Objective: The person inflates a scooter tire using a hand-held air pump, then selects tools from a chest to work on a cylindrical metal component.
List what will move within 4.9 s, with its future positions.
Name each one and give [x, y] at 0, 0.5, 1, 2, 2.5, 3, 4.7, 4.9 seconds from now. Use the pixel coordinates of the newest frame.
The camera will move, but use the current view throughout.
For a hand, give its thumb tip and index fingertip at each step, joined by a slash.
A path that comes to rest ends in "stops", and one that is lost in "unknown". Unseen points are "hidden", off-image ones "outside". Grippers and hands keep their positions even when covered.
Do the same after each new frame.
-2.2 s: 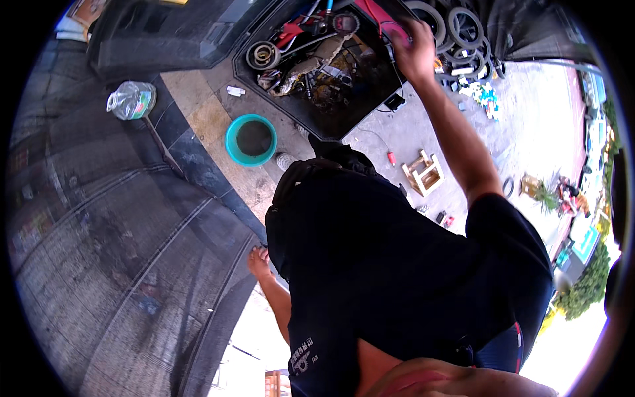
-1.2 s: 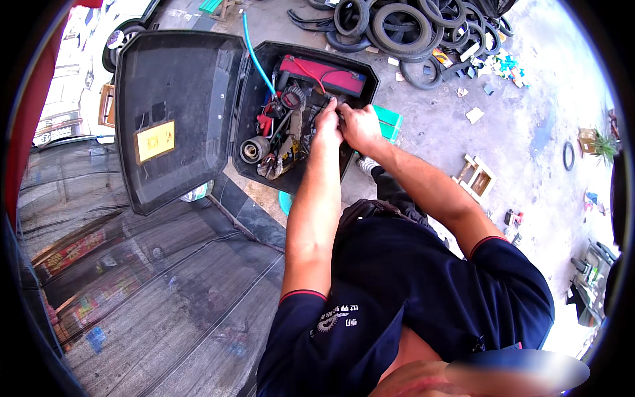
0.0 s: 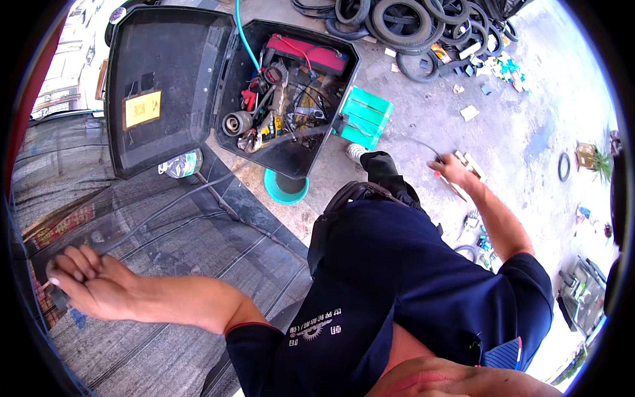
black power cord: [253, 162] [350, 208] [125, 218] [240, 88] [232, 90] [232, 90] hidden hidden
left hand: [52, 276]/[68, 261] [323, 269]/[314, 257] [81, 342]/[78, 332] [212, 76]/[192, 82] [229, 145]/[219, 144] [307, 251]/[309, 251] [162, 200]/[167, 199] [151, 189]/[153, 187]
right hand: [428, 163]/[435, 170] [372, 259]/[374, 236] [264, 150]/[282, 153] [337, 54]/[328, 46] [353, 59]/[351, 53] [365, 51]/[364, 49] [160, 190]/[173, 183] [156, 172]/[167, 165]

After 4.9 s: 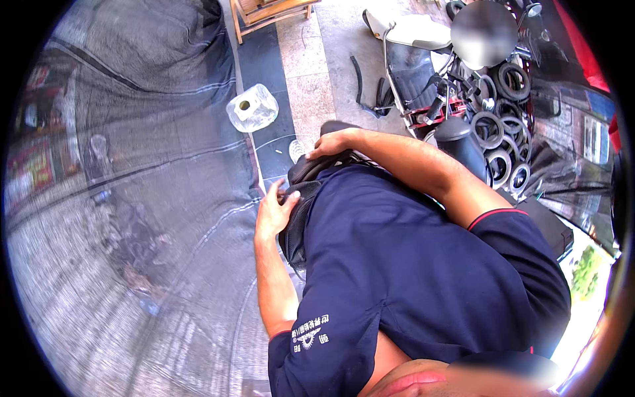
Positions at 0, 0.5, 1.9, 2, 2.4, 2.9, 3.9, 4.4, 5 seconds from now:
grey air compressor tank with motor and hoses: hidden outside outside outside outside outside outside [213, 1] outside
left hand: [296, 192]/[281, 179] [260, 42]/[253, 41] outside outside outside outside [198, 22]/[187, 32] [188, 26]/[177, 32] [208, 12]/[196, 22]
right hand: [307, 158]/[318, 153] [328, 46]/[332, 50] outside outside outside outside outside outside/[270, 4] outside

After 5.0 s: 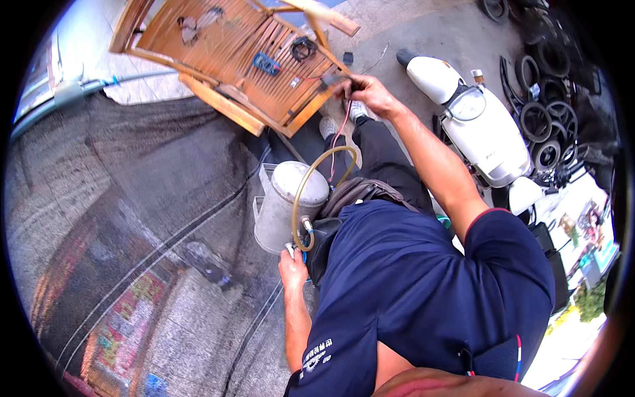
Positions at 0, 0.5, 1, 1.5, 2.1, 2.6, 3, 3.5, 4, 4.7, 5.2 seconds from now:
grey air compressor tank with motor and hoses: [290, 206] [304, 186] [405, 237] [426, 272] [446, 292] [485, 320] [497, 334] [495, 331] [500, 328] [492, 332] [493, 333]
left hand: [297, 247]/[292, 254] [263, 200]/[251, 200] [362, 224]/[350, 212] [430, 283]/[434, 275] [451, 303]/[454, 296] [478, 329]/[480, 325] [484, 355]/[490, 351] [487, 351]/[484, 348] [501, 345]/[497, 344] [493, 348]/[491, 347] [493, 348]/[491, 348]
right hand: [348, 98]/[343, 94] [413, 228]/[408, 231] [409, 281]/[406, 275] [390, 281]/[393, 276] [427, 293]/[426, 287] [475, 325]/[474, 321] [492, 333]/[489, 326] [497, 324]/[496, 316] [505, 316]/[505, 308] [507, 249]/[508, 242] [505, 264]/[503, 259]

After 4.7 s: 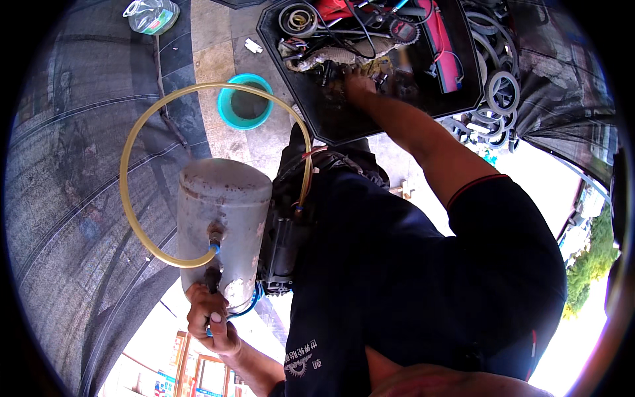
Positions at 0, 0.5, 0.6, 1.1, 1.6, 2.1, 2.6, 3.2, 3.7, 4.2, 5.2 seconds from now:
crumpled clear plastic bag: hidden [414, 88] [414, 88] [414, 88] [414, 88] [410, 77] [416, 110] [404, 6] stops
left hand: [217, 313]/[223, 313] [213, 311]/[219, 316] [214, 313]/[220, 320] [214, 314]/[220, 318] [209, 308]/[218, 318] stops
right hand: [346, 84]/[348, 69] [338, 106]/[331, 95] [347, 101]/[343, 89] [337, 94]/[339, 83] [378, 100]/[380, 96] [383, 88]/[387, 77] [406, 105]/[388, 83] [377, 106]/[375, 95] [352, 120]/[348, 115] [347, 120]/[344, 109] [361, 108]/[359, 103]

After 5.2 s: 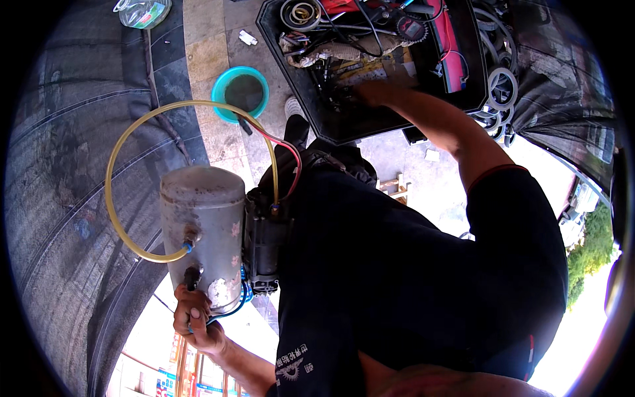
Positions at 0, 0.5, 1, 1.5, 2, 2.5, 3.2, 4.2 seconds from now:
blue and white folding strip tool: hidden hidden hidden [337, 79] [324, 82] [352, 47] [377, 1] outside
right hand: [356, 101]/[354, 96] [358, 98]/[349, 92] [339, 79]/[329, 73] [337, 93]/[328, 78] [333, 94]/[319, 69] [357, 56]/[344, 37] [310, 5]/outside outside

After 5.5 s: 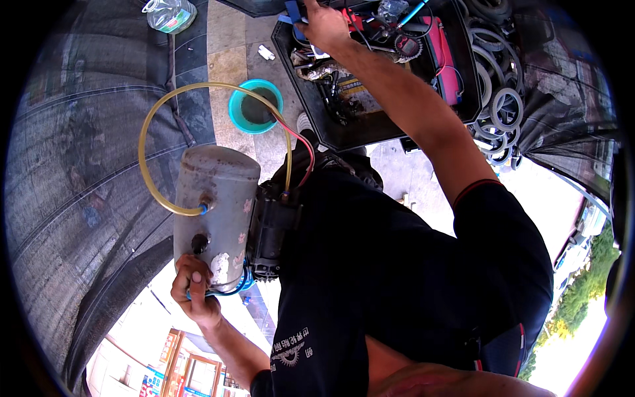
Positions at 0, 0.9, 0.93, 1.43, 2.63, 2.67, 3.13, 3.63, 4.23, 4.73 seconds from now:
grey air compressor tank with motor and hoses: [215, 216] [214, 214] [213, 217] [225, 212] [419, 124] [419, 122] [407, 99] [403, 79] [389, 47] [386, 69]
blue and white folding strip tool: [293, 19] [310, 29] stops
left hand: [197, 274]/[205, 284] [194, 276]/[205, 288] [195, 277]/[206, 289] [190, 283]/[201, 299] [413, 137]/[398, 153] [414, 135]/[397, 151] [389, 84]/[373, 105] [355, 31]/[342, 45] [347, 25]/[340, 46] [349, 77]/[347, 92]
right hand: [304, 24]/[309, 5] [342, 97]/[345, 93] [348, 94]/[350, 90] [412, 83]/[409, 77] [463, 171]/[448, 124] [458, 179]/[450, 131] [405, 184]/[401, 156] [408, 153]/[392, 119] [387, 115]/[376, 93] [388, 128]/[381, 113]

